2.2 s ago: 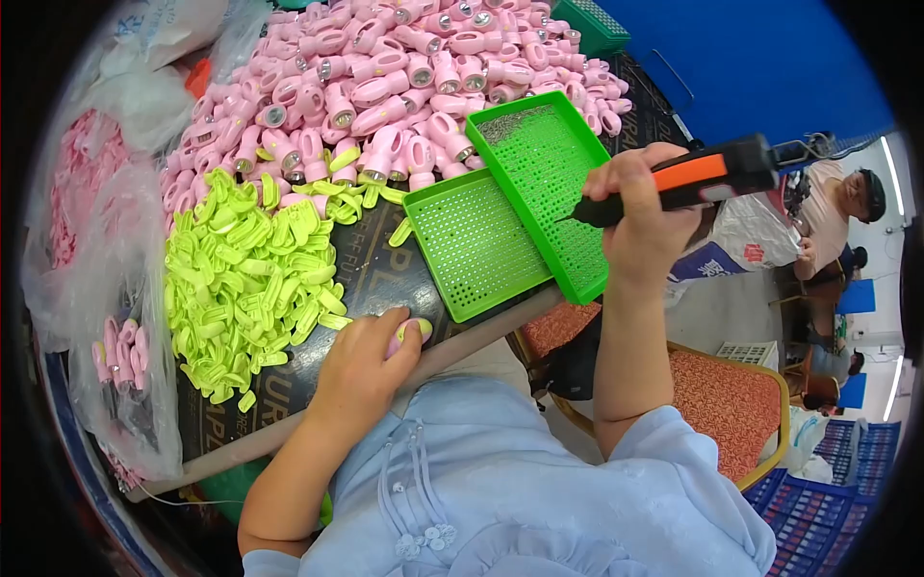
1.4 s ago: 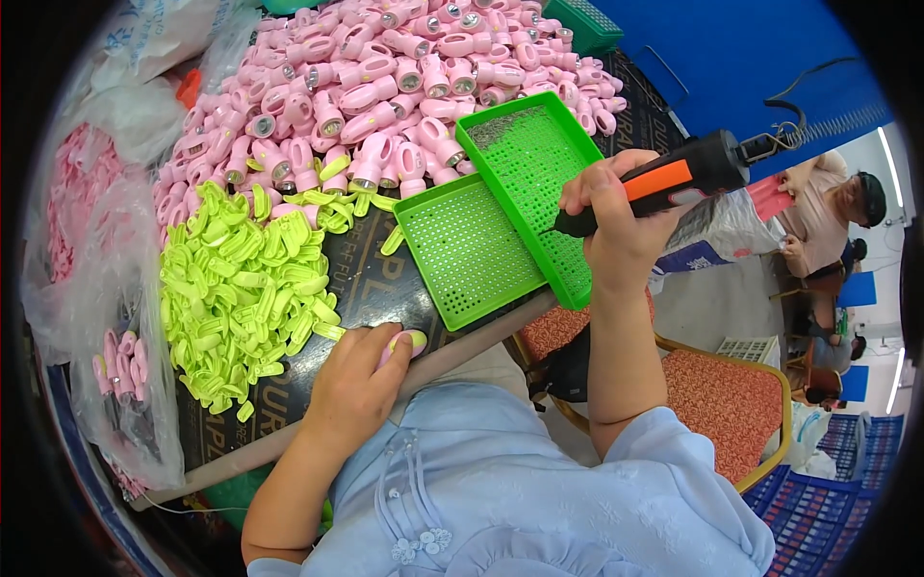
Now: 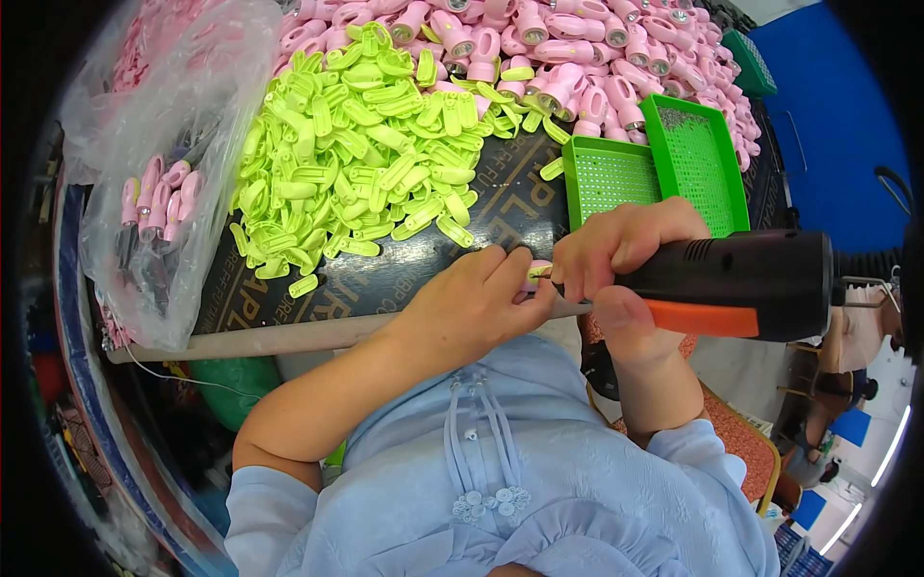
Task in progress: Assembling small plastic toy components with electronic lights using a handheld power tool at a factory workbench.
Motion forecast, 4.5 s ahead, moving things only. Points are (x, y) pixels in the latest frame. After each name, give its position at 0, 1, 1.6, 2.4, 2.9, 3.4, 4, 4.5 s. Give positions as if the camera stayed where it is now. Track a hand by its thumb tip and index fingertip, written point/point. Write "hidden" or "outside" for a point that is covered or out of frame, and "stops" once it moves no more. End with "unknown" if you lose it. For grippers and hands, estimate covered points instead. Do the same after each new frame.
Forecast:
black and orange electric screwdriver: (693, 286) (716, 136) (733, 163) stops
pink toy flashlight: (531, 280) (144, 175) (175, 150) stops
pink toy flashlight: hidden hidden hidden (459, 45) (469, 165) (468, 214) (459, 215) (459, 222)
lime green battery cover: hidden hidden hidden (552, 187) (500, 198) (487, 238) (497, 223) (502, 225)
left hand: (519, 311)/(541, 290) (140, 178)/(131, 160) (479, 103)/(482, 95) (444, 58)/(457, 17) (457, 152)/(490, 134) (469, 204)/(484, 160) (475, 236)/(450, 179) (463, 242)/(440, 185)
right hand: (582, 296)/(625, 254) (671, 129)/(695, 113) (539, 173)/(543, 171) (545, 197)/(543, 175) (532, 200)/(525, 176) (508, 231)/(503, 211) (505, 246)/(508, 215) (516, 242)/(514, 204)

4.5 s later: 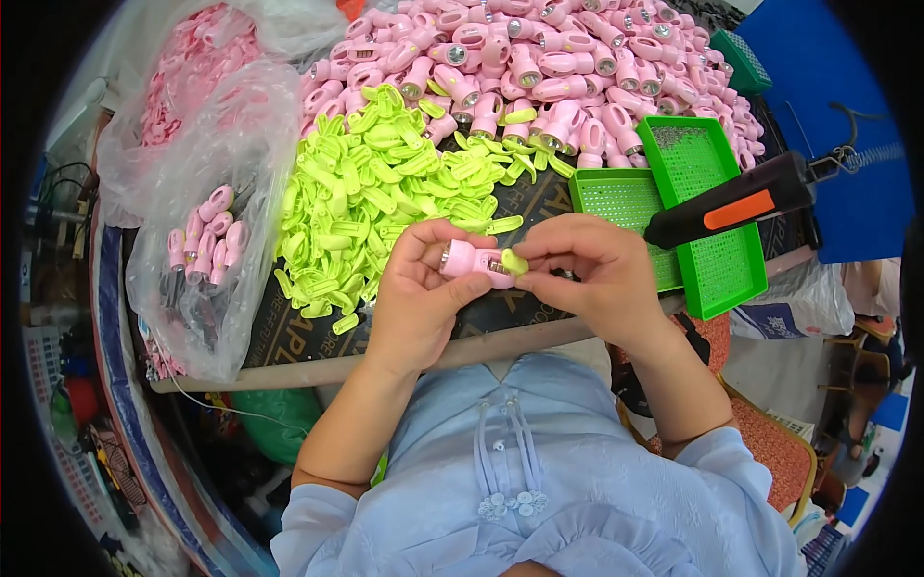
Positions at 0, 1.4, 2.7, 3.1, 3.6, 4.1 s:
black and orange electric screwdriver: (733, 203) (725, 237) (725, 234) (703, 220) (698, 257) (810, 247)
pink toy flashlight: (478, 263) (554, 282) (554, 282) (555, 284) (556, 284) (544, 292)
lime green battery cover: (514, 263) hidden hidden hidden hidden (552, 287)
left hand: (482, 280)/(458, 231) (545, 302)/(556, 264) (546, 306)/(553, 266) (546, 306)/(553, 266) (549, 305)/(553, 270) (537, 310)/(559, 286)
right hand: (528, 276)/(523, 243) (646, 239)/(669, 226) (697, 246)/(677, 233) (631, 223)/(643, 223) (605, 260)/(632, 251) (781, 211)/(786, 217)

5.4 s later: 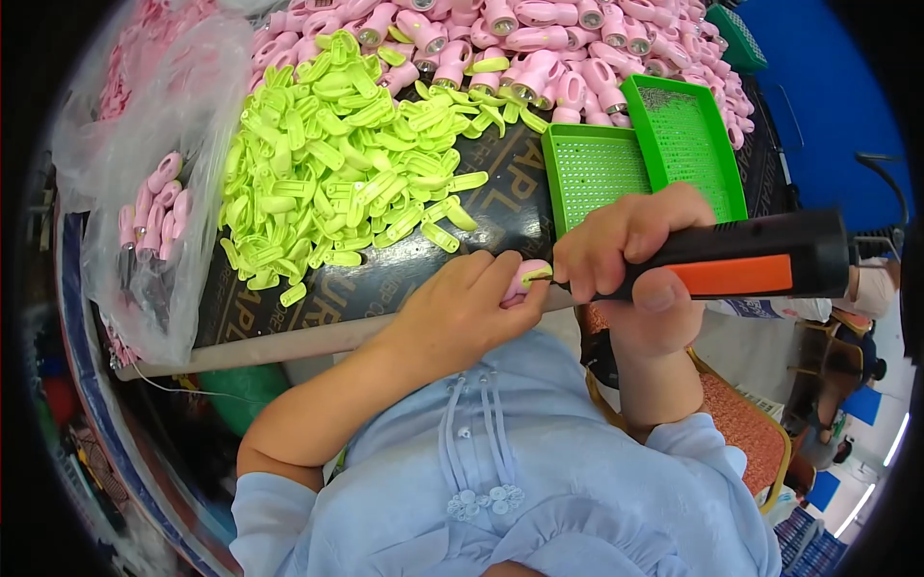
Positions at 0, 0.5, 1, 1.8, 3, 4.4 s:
black and orange electric screwdriver: (715, 263) (684, 268) (658, 303) (714, 200) (790, 52) (790, 52)
pink toy flashlight: (525, 280) (522, 278) (515, 285) (238, 178) (150, 189) (161, 166)
left hand: (509, 308)/(535, 287) (509, 310)/(535, 287) (514, 317)/(536, 298) (275, 192)/(262, 145) (169, 184)/(168, 165) (195, 172)/(175, 142)
right hand: (662, 285)/(644, 240) (617, 289)/(623, 245) (521, 302)/(570, 267) (637, 218)/(668, 168) (521, 147)/(520, 100) (466, 83)/(445, 54)

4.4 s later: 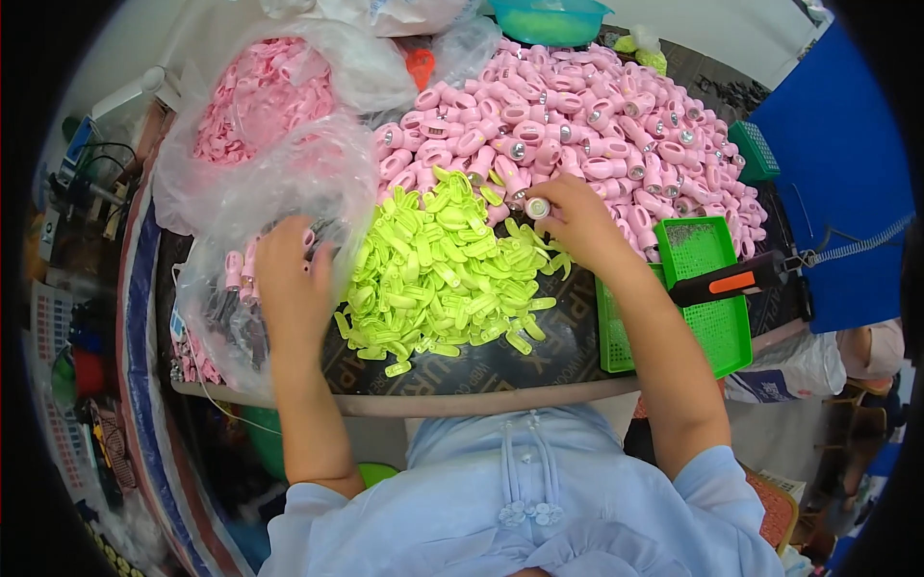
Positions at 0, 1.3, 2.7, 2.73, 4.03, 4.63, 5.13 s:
pink toy flashlight: (540, 208) (510, 310) (519, 311) (518, 310) (535, 316) (535, 322) (542, 337)
lime green battery cover: hidden hidden (557, 299) (554, 301) (575, 310) (551, 325) (561, 333)
left hand: (325, 252)/(310, 221) (524, 324)/(511, 267) (517, 321)/(502, 283) (516, 321)/(502, 283) (536, 327)/(518, 291) (543, 338)/(530, 304) (545, 352)/(549, 323)
right hand: (543, 222)/(530, 196) (566, 266)/(568, 263) (560, 305)/(559, 283) (559, 308)/(558, 285) (576, 330)/(580, 305) (564, 345)/(566, 322) (712, 352)/(770, 321)

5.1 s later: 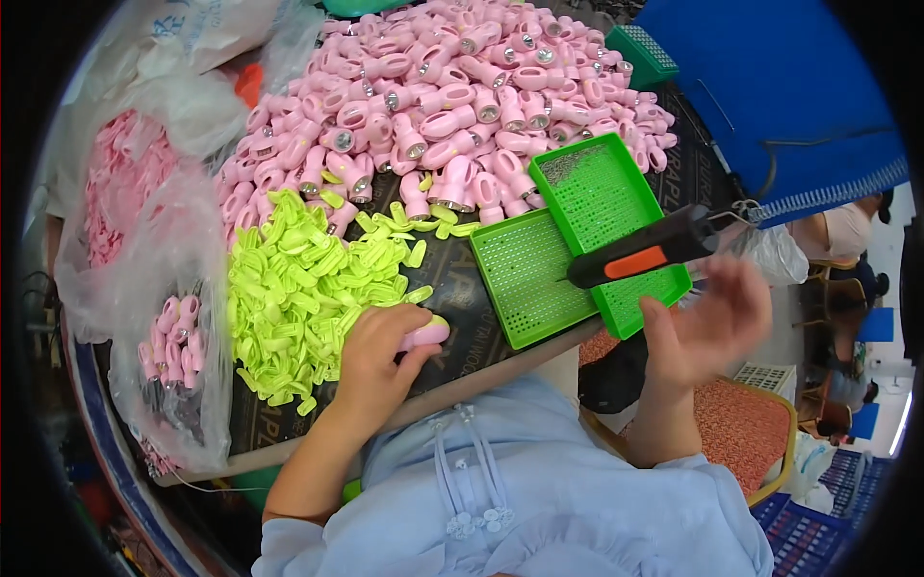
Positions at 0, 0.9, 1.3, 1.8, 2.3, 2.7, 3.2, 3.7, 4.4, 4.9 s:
black and orange electric screwdriver: (642, 248) (695, 224) (693, 224) (691, 225) (706, 233) (586, 315) (528, 330) (528, 354) (582, 233) (579, 236)
pink toy flashlight: (423, 335) (466, 331) (468, 334) (471, 335) (472, 350) (486, 341) (486, 342) (484, 342) (479, 323) (479, 321)
lime green battery cover: (443, 323) (472, 322) (475, 325) (481, 330) (479, 345) (488, 339) (489, 339) (486, 337) hidden hidden
left hand: (436, 346)/(425, 317) (453, 348)/(465, 316) (460, 355)/(466, 317) (463, 355)/(474, 331) (472, 371)/(489, 348) (477, 363)/(494, 346) (483, 371)/(493, 356) (487, 373)/(491, 361) (474, 348)/(473, 309) (473, 345)/(471, 308)
right hand: (624, 305)/(695, 250) (646, 202)/(665, 200) (636, 206)/(663, 199) (633, 206)/(661, 200) (674, 205)/(691, 203) (536, 334)/(576, 292) (477, 340)/(508, 309) (467, 359)/(496, 330) (540, 222)/(560, 214) (540, 220)/(562, 216)

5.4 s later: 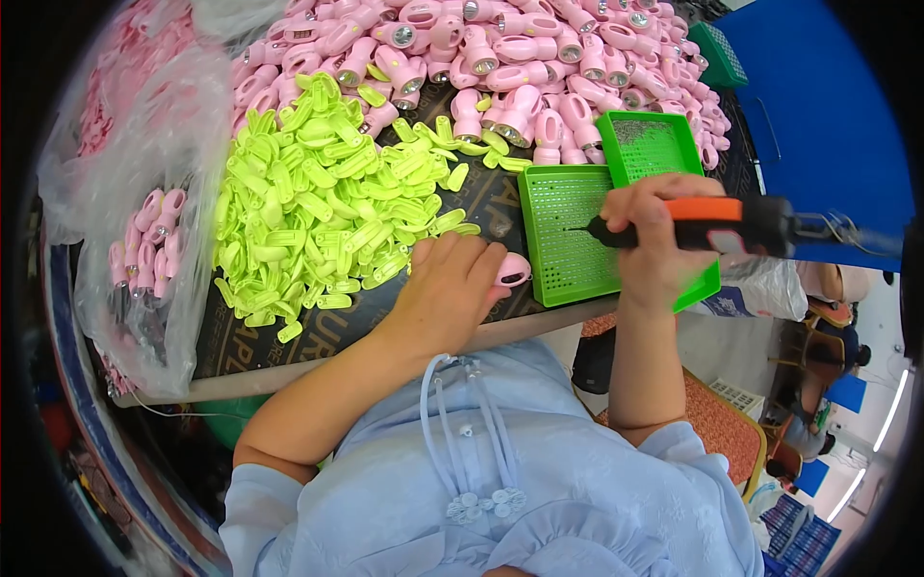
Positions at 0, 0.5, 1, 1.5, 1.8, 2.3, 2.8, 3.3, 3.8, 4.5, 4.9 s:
black and orange electric screwdriver: (693, 225) (664, 244) (651, 233) (707, 251) (702, 203) stops
pink toy flashlight: (510, 270) (503, 271) (500, 271) (498, 271) (463, 242) (307, 220) (125, 190) (131, 210) (136, 216) (144, 206) (144, 206)
pink toy flashlight: (515, 114) (515, 114) (515, 114) (515, 114) (515, 114) (515, 114) (512, 110) (509, 107) (468, 152) (382, 257) (391, 259)
left hand: (494, 299)/(505, 252) (490, 297)/(499, 253) (487, 294)/(492, 251) (482, 291)/(492, 250) (467, 267)/(470, 215) (306, 228)/(300, 198) (129, 200)/(127, 191) (140, 210)/(135, 202) (147, 214)/(136, 194) (383, 250)/(404, 214) (390, 245)/(417, 219)
right hand: (642, 192)/(667, 190) (576, 236)/(617, 218) (558, 231)/(598, 215) (632, 234)/(668, 212) (639, 186)/(671, 164) (654, 254)/(695, 211) (499, 172)/(515, 126) (519, 132)/(526, 92) (472, 205)/(466, 116) (504, 134)/(501, 136) (499, 145)/(499, 142)

